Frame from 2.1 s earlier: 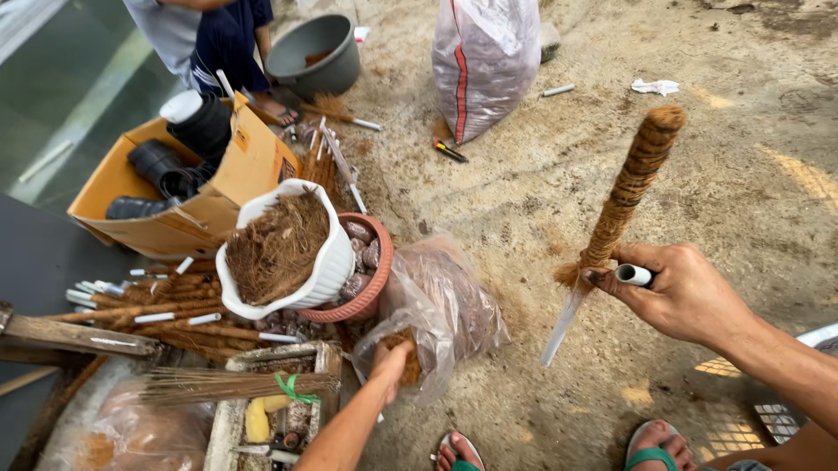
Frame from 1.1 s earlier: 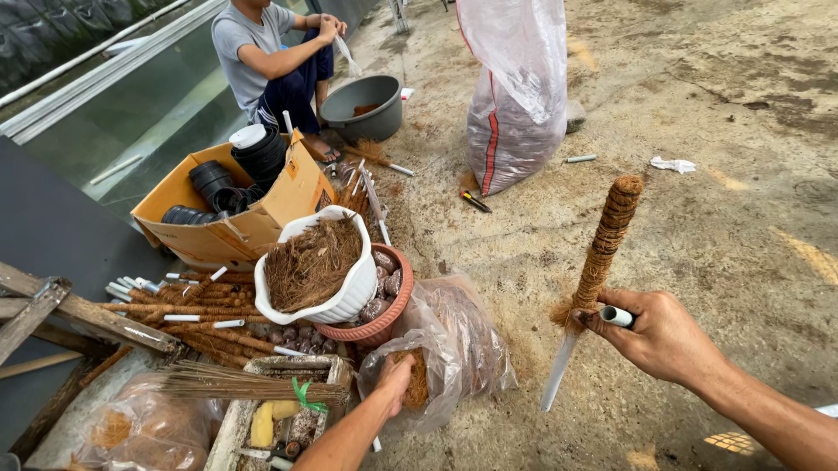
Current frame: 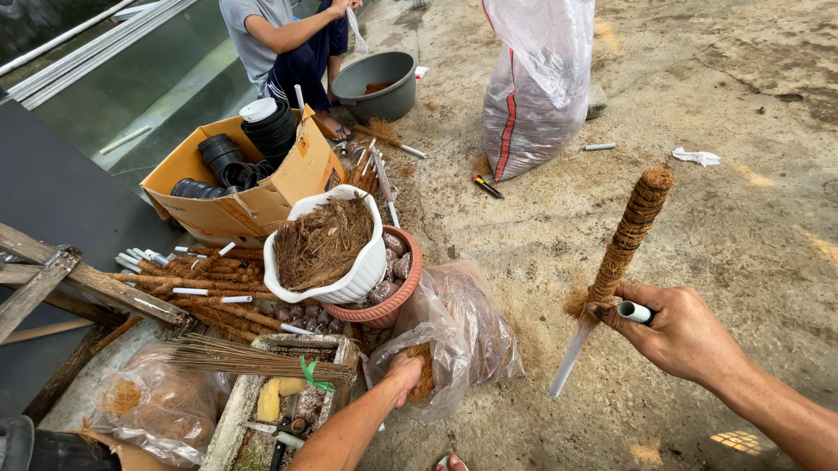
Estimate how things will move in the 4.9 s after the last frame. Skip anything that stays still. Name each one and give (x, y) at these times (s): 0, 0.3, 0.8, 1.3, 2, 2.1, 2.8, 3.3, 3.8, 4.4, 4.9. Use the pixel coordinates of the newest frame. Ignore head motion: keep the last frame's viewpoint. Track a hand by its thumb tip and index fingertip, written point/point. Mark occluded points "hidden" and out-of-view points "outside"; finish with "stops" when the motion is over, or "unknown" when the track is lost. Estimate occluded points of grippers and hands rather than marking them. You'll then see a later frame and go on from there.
coir-wrapped plastic pole: (608, 277) (608, 279) (606, 278) (604, 276) (622, 271) (623, 272) (624, 282) (636, 278) (628, 277) (624, 276) (622, 273)
pipe spool of black thread: (635, 311) (635, 313) (632, 312) (631, 309) (655, 298) (658, 299) (673, 297) (679, 303) (672, 304) (667, 303) (662, 304)
left hand: (421, 359)/(407, 354) (420, 358)/(403, 351) (420, 354)/(403, 354) (419, 322)/(402, 317) (557, 273)/(603, 287) (562, 277)/(603, 290) (573, 302)/(588, 290) (573, 326)/(583, 297) (585, 337)/(592, 321) (598, 338)/(602, 324) (594, 336)/(607, 327)
right hand: (614, 318)/(619, 299) (613, 321)/(616, 297) (612, 320)/(617, 301) (602, 319)/(596, 300) (612, 302)/(609, 298) (612, 304)/(610, 303) (624, 301)/(616, 293) (629, 305)/(631, 309) (621, 308)/(619, 306) (619, 307)/(613, 304) (616, 310)/(608, 299)

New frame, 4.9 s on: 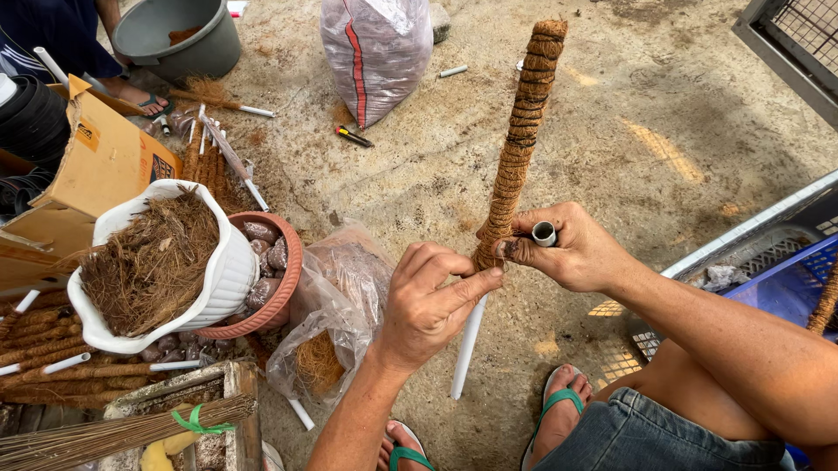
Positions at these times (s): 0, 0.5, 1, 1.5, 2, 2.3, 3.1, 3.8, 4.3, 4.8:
coir-wrapped plastic pole: (501, 213) (497, 214) (497, 212) (472, 213) (443, 207) (427, 208) (447, 217) (496, 228) (501, 228) (462, 221)
pipe spool of black thread: (543, 234) (537, 230) (535, 229) (546, 229) (523, 283) (505, 285) (519, 329) (544, 262) (543, 256) (525, 337)
left hand: (489, 290)/(500, 279) (492, 271)/(480, 265) (488, 260)/(476, 248) (460, 246)/(459, 245) (437, 235)/(438, 236) (427, 230)/(419, 233) (443, 239)/(442, 245) (476, 257)/(478, 267) (491, 267)/(489, 258) (452, 244)/(452, 241)
right hand: (504, 252)/(494, 242) (497, 244)/(503, 252) (494, 238)/(494, 247) (501, 235)/(495, 229) (484, 283)/(490, 270) (478, 291)/(502, 279) (484, 306)/(495, 303) (499, 268)/(484, 246) (497, 262)/(486, 245) (482, 330)/(482, 307)

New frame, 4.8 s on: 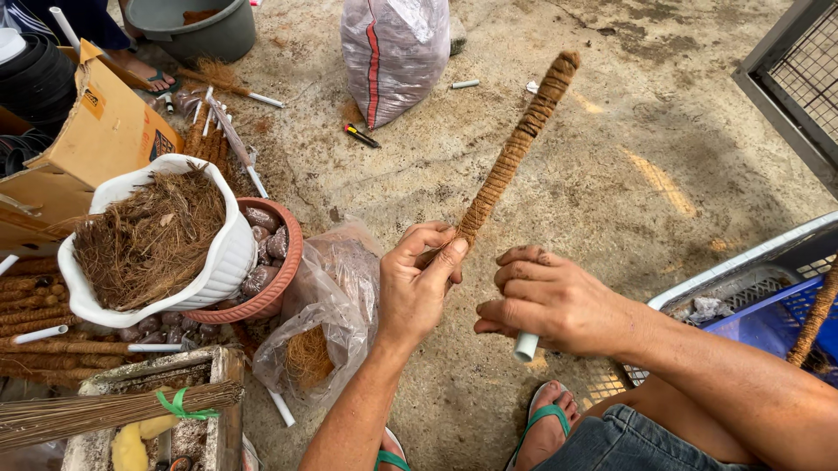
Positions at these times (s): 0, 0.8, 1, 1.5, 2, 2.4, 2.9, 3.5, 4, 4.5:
coir-wrapped plastic pole: (470, 226) (449, 225) (458, 244) (484, 292) (481, 323) (503, 254) (457, 220) (470, 230) (477, 300) (502, 335)
pipe spool of black thread: (528, 343) (523, 349) (524, 358) (545, 301) (547, 271) (545, 240) (527, 281) (514, 307) (524, 300) (530, 283)
left hand: (459, 247)/(459, 245) (448, 235)/(446, 231) (467, 255)/(463, 243) (491, 299)/(499, 297) (495, 338)/(496, 339) (478, 284)/(475, 277) (454, 241)/(450, 234) (471, 244)/(465, 238) (485, 311)/(485, 306) (488, 343)/(492, 334)
right hand: (485, 334)/(487, 311) (507, 328)/(479, 307) (515, 337)/(486, 317) (527, 294)/(514, 273) (521, 285)/(544, 267) (512, 260)/(528, 257) (496, 287)/(522, 289) (512, 312)/(508, 296) (520, 312)/(521, 292) (513, 317)/(537, 302)

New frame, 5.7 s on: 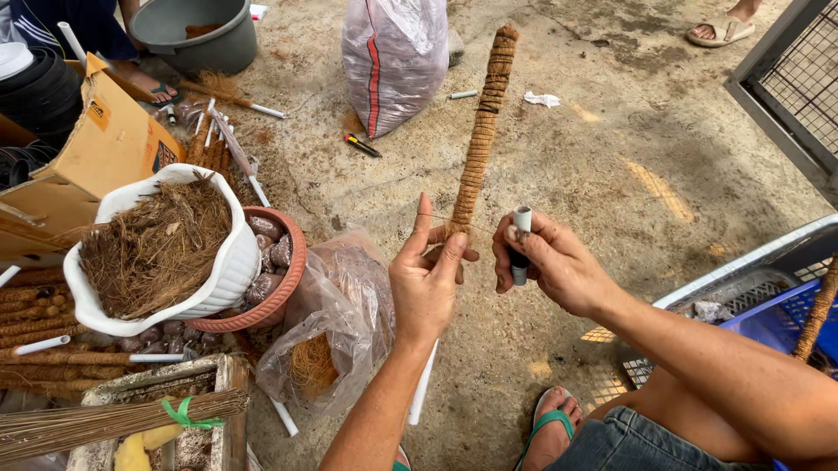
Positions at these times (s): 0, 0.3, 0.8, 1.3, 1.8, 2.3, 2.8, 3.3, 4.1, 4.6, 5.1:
coir-wrapped plastic pole: (461, 222) (456, 230) (493, 219) (499, 230) (480, 218) (450, 227) (445, 215) (439, 228) (470, 222) (493, 222) (495, 183)
pipe spool of black thread: (520, 247) (510, 245) (517, 224) (504, 235) (481, 238) (481, 271) (572, 263) (608, 262) (534, 293) (545, 292) (604, 225)
left hand: (464, 241)/(429, 198) (466, 246)/(434, 204) (484, 255)/(483, 222) (488, 261)/(488, 226) (476, 258)/(473, 219) (457, 243)/(419, 205) (451, 233)/(437, 205) (429, 232)/(430, 210) (474, 235)/(468, 208) (499, 237)/(486, 211) (498, 206)/(492, 181)
right hand: (515, 230)/(502, 244) (529, 232)/(498, 228) (520, 234)/(511, 198) (503, 233)/(520, 175) (490, 276)/(491, 206) (503, 296)/(479, 230) (538, 284)/(553, 273) (544, 258)/(571, 263) (503, 285)/(521, 292) (507, 259)/(538, 272) (547, 196)/(552, 223)

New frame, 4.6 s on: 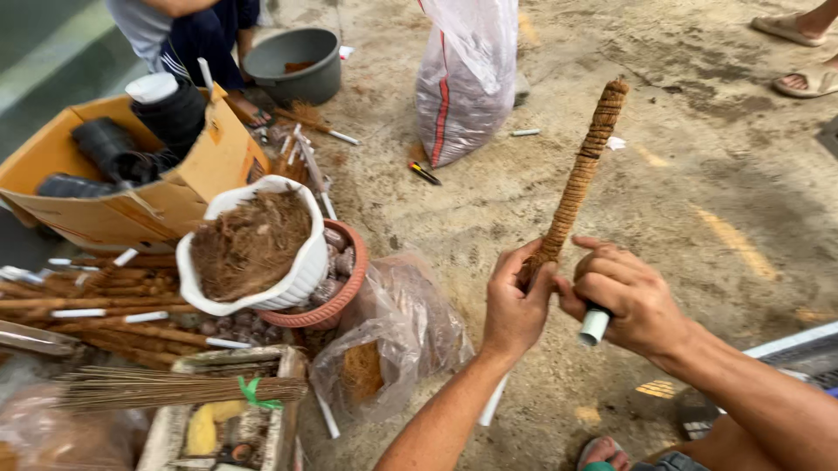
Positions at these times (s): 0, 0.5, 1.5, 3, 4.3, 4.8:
coir-wrapped plastic pole: (550, 251) (556, 215) (601, 199) (539, 233) (528, 250) (527, 239)
pipe spool of black thread: (596, 322) (661, 263) (628, 194) (554, 226) (546, 258) (544, 256)
clear plastic bag of coconut fibre: (392, 335) (392, 335) (392, 335) (392, 335) (374, 328) (377, 321)
tuft of coconut fibre: hidden hidden hidden hidden (343, 367) (341, 323)
left hand: (554, 265)/(543, 241) (557, 235)/(553, 213) (392, 310)/(388, 309) (356, 225)/(349, 219) (356, 380)/(338, 371) (344, 318)/(335, 314)
right hand: (561, 286)/(591, 302) (606, 231)/(608, 257) (594, 209)/(601, 209) (532, 245)/(536, 234) (521, 280)/(537, 266) (521, 279)/(535, 262)

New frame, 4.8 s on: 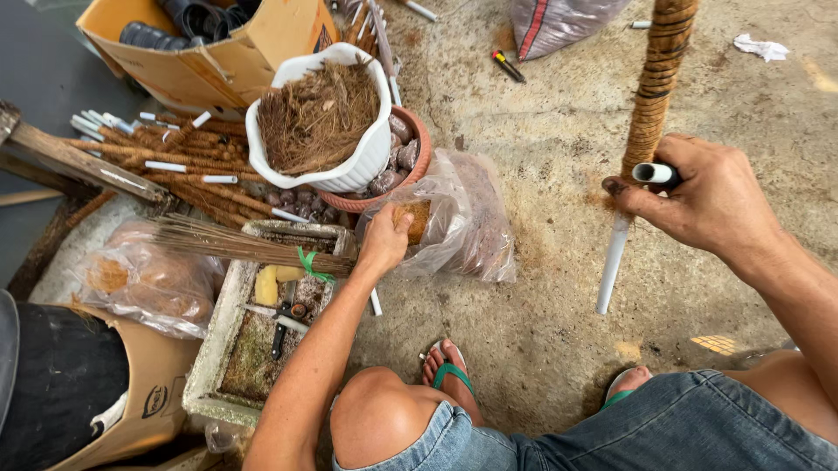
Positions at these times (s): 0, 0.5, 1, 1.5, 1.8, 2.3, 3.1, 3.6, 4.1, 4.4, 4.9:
coir-wrapped plastic pole: (640, 150) (643, 152) (638, 168) (640, 168) (639, 171) (678, 142) (653, 144) (660, 131) (644, 134) (635, 135) (613, 159)
pipe spool of black thread: (656, 174) (657, 173) (652, 175) (655, 171) (655, 174) (693, 160) (673, 166) (677, 156) (661, 155) (651, 158) (633, 180)
clear plastic bag of coconut fibre: (443, 220) (457, 219) (453, 225) (475, 283) stops
tuft of coconut fibre: (407, 217) (401, 187) (412, 148) (360, 109) (380, 116) (496, 133) (554, 145) (541, 146) (514, 146) (500, 143) (500, 159)
left hand: (410, 213)/(402, 207) (409, 186)/(408, 188) (415, 153)/(414, 148) (370, 109)/(366, 113) (371, 73)/(375, 81) (485, 112)/(496, 83) (545, 152)/(542, 116) (536, 157)/(517, 91) (517, 153)/(514, 125) (496, 156)/(499, 159) (507, 172)/(490, 172)
right hand: (617, 197)/(641, 181) (627, 195)/(643, 176) (624, 196)/(647, 187) (624, 197)/(642, 182) (625, 198)/(642, 184) (651, 181)/(663, 166) (630, 184)/(639, 164) (629, 174)/(640, 158) (619, 176)/(635, 161) (612, 180)/(626, 164) (593, 202)/(607, 176)

